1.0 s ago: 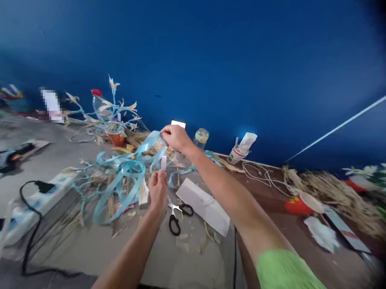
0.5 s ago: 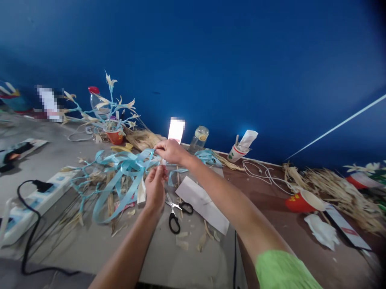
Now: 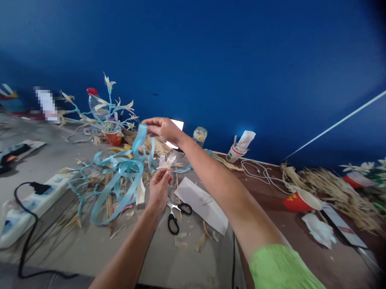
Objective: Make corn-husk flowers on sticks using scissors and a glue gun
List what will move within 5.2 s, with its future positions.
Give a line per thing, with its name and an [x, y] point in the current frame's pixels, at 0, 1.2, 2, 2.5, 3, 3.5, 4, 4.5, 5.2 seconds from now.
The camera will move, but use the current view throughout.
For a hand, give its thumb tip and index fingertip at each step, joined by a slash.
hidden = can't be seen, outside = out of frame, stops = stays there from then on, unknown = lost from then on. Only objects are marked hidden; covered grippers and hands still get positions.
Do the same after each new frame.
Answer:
corn-husk flower on a stick: [168, 163] [185, 170] [190, 178] [183, 174] [176, 166] [160, 164] [171, 166] [181, 170] [181, 169]
short light-blue ribbon strip: [181, 170] [181, 170] [181, 170] [181, 170] [181, 170] [181, 170] [183, 167] [196, 172] [193, 176]
left hand: [172, 171]/[170, 172] [185, 179]/[184, 180] [190, 185]/[189, 186] [185, 178]/[184, 181] [179, 172]/[178, 174] [165, 167]/[165, 170] [173, 170]/[172, 171] [182, 175]/[181, 176] [181, 175]/[180, 175]
right hand: [148, 128]/[140, 126] [190, 181]/[189, 178] [189, 183]/[191, 187] [201, 177]/[199, 167] [209, 182]/[203, 183] [179, 172]/[175, 169] [190, 164]/[188, 166] [197, 174]/[193, 167] [189, 180]/[184, 174]

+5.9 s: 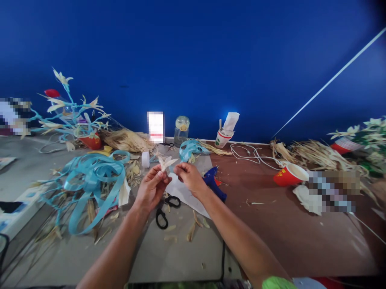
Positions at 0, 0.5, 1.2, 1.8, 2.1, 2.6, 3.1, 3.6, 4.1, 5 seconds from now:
blue glue gun: [213, 181] [213, 181] [213, 181] [213, 181] [212, 181] [211, 180] [228, 172] [187, 187] [180, 190] [181, 190]
short light-blue ribbon strip: [171, 169] [169, 173] [167, 176] [166, 174] [167, 178] [174, 183] [171, 181] [166, 175] [173, 173] [171, 174]
left hand: [164, 173]/[161, 168] [168, 175]/[166, 169] [168, 174]/[167, 174] stops
right hand: [173, 169]/[175, 173] [172, 171]/[174, 176] [170, 175]/[170, 178] [177, 168]/[175, 167] [198, 177]/[197, 174] [214, 191]/[217, 183] [226, 185]/[222, 173] [182, 195]/[183, 188] [179, 202]/[181, 197] [180, 201]/[183, 198]

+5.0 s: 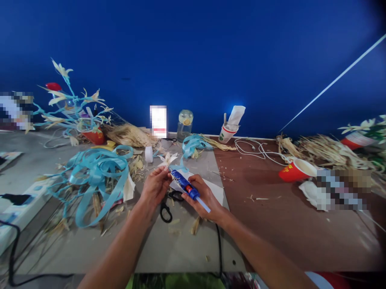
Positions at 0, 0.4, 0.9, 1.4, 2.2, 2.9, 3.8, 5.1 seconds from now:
corn-husk flower on a stick: [168, 161] [167, 161] [168, 161] [167, 161] [168, 160] [172, 163] [183, 159] [171, 165]
blue glue gun: [185, 185] [186, 185] [187, 183] [187, 185] [213, 181] [216, 185] stops
left hand: [171, 168]/[167, 169] [171, 168]/[168, 169] [170, 168]/[167, 169] [171, 167]/[167, 169] [169, 167]/[166, 168] [173, 168]/[171, 167] [177, 175]/[178, 164] [174, 171]/[174, 169]
right hand: [184, 196]/[187, 193] [185, 195]/[188, 193] [186, 194]/[189, 192] [186, 195]/[189, 193] [216, 189]/[220, 185] [175, 170]/[172, 168] [178, 163]/[178, 166] [174, 169]/[174, 171]

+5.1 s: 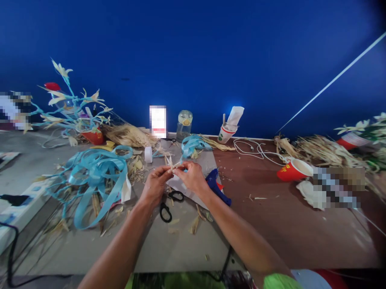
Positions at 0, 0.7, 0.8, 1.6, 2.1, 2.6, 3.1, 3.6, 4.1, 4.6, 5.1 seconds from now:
corn-husk flower on a stick: [171, 165] [170, 164] [169, 165] [178, 160] [171, 166] [170, 165] [170, 164] [165, 166] stops
right hand: [174, 169]/[174, 171] [174, 171]/[172, 171] [175, 172]/[172, 172] [181, 165]/[179, 168] [175, 171]/[172, 173] [175, 170]/[174, 172] [171, 171]/[172, 172] [173, 173]/[171, 174] stops

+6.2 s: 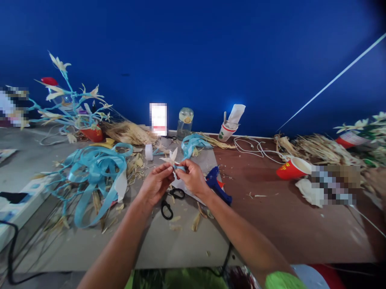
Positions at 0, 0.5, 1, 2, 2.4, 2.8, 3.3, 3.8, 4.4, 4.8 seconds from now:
blue glue gun: [216, 182] [216, 182] [216, 182] [216, 182] [216, 182] [216, 182] [216, 182] [216, 183] [223, 177] [210, 177]
right hand: [176, 171]/[179, 171] [176, 171]/[176, 172] [179, 171]/[177, 171] [178, 170]/[177, 170] [176, 169]/[178, 169] [178, 167]/[180, 168] [179, 166]/[180, 167] [213, 181]/[215, 173] [223, 183]/[221, 178] [202, 188]/[197, 179]

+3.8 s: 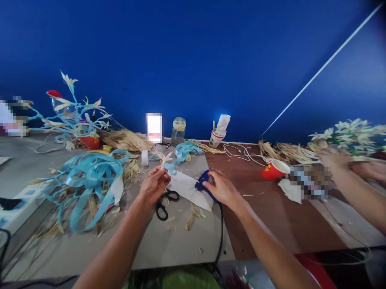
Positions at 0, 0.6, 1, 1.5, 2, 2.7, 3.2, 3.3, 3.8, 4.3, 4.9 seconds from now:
blue glue gun: [205, 181] [211, 176] [197, 171] [189, 173] [187, 175] [186, 176] [186, 174] [186, 176] [186, 176] [184, 178] [187, 175]
right hand: [204, 182]/[206, 176] [213, 183]/[211, 180] [193, 186]/[189, 179] [183, 187]/[183, 183] [182, 187]/[184, 186] stops

